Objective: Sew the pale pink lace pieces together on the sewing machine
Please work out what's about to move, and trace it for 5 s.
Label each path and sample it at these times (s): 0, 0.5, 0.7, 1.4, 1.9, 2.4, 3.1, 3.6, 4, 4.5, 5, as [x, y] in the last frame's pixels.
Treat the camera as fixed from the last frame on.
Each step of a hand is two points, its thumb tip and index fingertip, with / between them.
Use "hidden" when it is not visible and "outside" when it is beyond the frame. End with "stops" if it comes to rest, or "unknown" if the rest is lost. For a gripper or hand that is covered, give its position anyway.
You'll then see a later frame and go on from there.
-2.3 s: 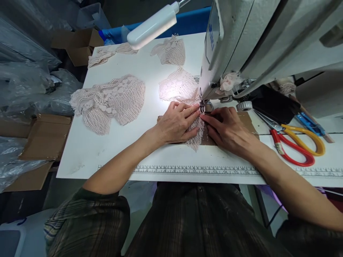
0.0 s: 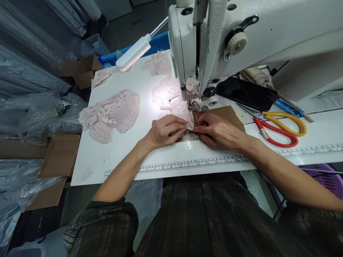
pale pink lace piece: [181, 118] [181, 119] [181, 117] [182, 114] [178, 112] [178, 110] [181, 111] [179, 112] [179, 107] [176, 105] [175, 102]
left hand: [186, 130]/[186, 131] [186, 136]/[188, 136] [187, 135]/[187, 136] [190, 136]/[189, 138] [188, 132]/[189, 134] [188, 127]/[189, 129] [188, 127]/[188, 129] [188, 132]/[189, 131] [188, 131]/[188, 128] [187, 131]/[190, 124] [187, 130]/[190, 119]
right hand: [199, 134]/[189, 132] [203, 124]/[191, 120] [202, 124]/[190, 122] [202, 126]/[190, 126] [202, 125]/[190, 123] [205, 116]/[195, 110] [203, 123]/[190, 120] [202, 125]/[191, 125] [202, 124]/[190, 121] [198, 122]/[191, 114] [198, 122]/[190, 117]

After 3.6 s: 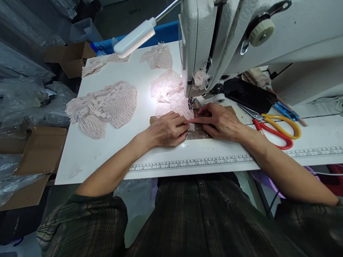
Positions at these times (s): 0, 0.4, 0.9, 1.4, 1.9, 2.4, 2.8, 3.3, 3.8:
pale pink lace piece: [180, 109] [179, 105] [176, 103] [176, 99] [176, 97] [175, 94] stops
left hand: [188, 131]/[189, 130] [187, 130]/[187, 127] [186, 129]/[190, 122] [186, 129]/[190, 117] [186, 128]/[189, 113] [185, 126]/[190, 110] [184, 120]/[188, 107] [184, 121]/[190, 111] [184, 121]/[190, 111]
right hand: [202, 124]/[190, 123] [202, 123]/[190, 120] [198, 121]/[190, 113] [198, 121]/[190, 115] [196, 121]/[189, 114] [205, 116]/[197, 112] [205, 111]/[203, 114] [202, 100]/[204, 112] [203, 100]/[205, 112]

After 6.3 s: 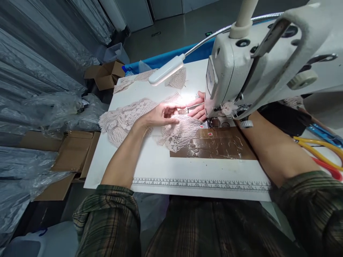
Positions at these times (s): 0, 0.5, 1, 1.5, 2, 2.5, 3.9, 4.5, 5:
red and yellow handled scissors: [317, 151] [317, 151] [317, 151] [304, 151] [304, 158] [226, 149] hidden [293, 173] [293, 173]
pale pink lace piece: [181, 132] [183, 133] [181, 135] [184, 137] [184, 141] [184, 140] [184, 113] stops
pale pink lace piece: [126, 120] [126, 120] [126, 120] [126, 120] [126, 120] [126, 120] [126, 120] [126, 125] [161, 133]
pale pink lace piece: [170, 102] [170, 103] [165, 108] [170, 108] [170, 108] [170, 108] [188, 86] [192, 85] [192, 85]
left hand: [179, 123]/[187, 110] [175, 127]/[183, 112] [180, 127]/[187, 108] [197, 123]/[195, 125] [203, 129]/[202, 122] [197, 126]/[198, 116] [190, 97]/[193, 87] [154, 119]/[152, 115] [165, 130]/[164, 135]

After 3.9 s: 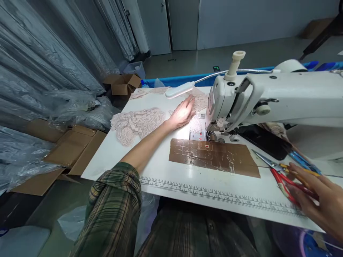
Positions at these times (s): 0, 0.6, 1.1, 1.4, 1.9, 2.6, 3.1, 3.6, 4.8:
pale pink lace piece: [139, 124] [135, 126] [163, 137] [177, 147] [182, 164] [208, 179] [214, 163] [192, 160] [195, 158]
left hand: [194, 113]/[198, 105] [161, 125]/[160, 122] [170, 135]/[167, 140] [177, 141]/[173, 136] [181, 166]/[192, 166] [180, 158]/[190, 164] [198, 165]/[206, 154] [192, 157]/[191, 138] [190, 150]/[187, 136]

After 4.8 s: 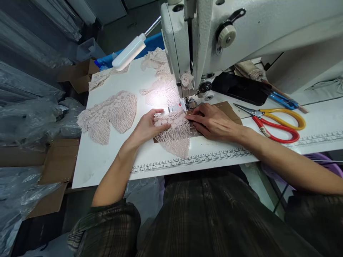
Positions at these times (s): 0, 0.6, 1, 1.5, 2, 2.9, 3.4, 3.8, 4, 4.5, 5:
left hand: [171, 127]/[165, 113] [172, 125]/[165, 112] [171, 123]/[163, 112] [181, 125]/[181, 119] [184, 129]/[186, 119] [178, 115]/[177, 118] [180, 120]/[179, 105] [182, 118]/[178, 105] [183, 118]/[178, 103] [183, 118]/[179, 102] [180, 113]/[176, 103]
right hand: [194, 124]/[185, 120] [197, 130]/[185, 129] [197, 130]/[186, 129] [197, 131]/[186, 129] [192, 119]/[185, 112] [193, 118]/[187, 110] [178, 116]/[181, 109] [180, 116]/[182, 106] [181, 115]/[184, 107] [181, 115]/[184, 107] [195, 126]/[186, 121]

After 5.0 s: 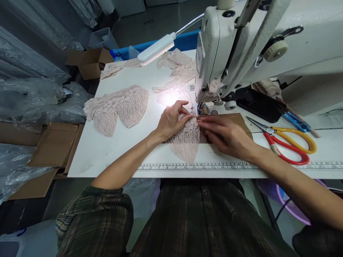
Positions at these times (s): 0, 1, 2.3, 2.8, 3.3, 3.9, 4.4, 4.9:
pale pink lace piece: [185, 139] [188, 137] [188, 135] [188, 135] [188, 135] [188, 135] [190, 132] [191, 128]
left hand: [191, 116]/[188, 106] [195, 130]/[198, 119] [193, 129]/[199, 117] [194, 129]/[200, 116] [194, 129]/[200, 116] [194, 128]/[199, 115] [195, 131]/[199, 121] [196, 125]/[199, 114]
right hand: [206, 132]/[197, 126] [212, 127]/[202, 127] [207, 130]/[197, 127] [208, 131]/[196, 127] [207, 130]/[198, 126] [207, 130]/[197, 126] [207, 129]/[197, 124] [205, 126]/[197, 119]

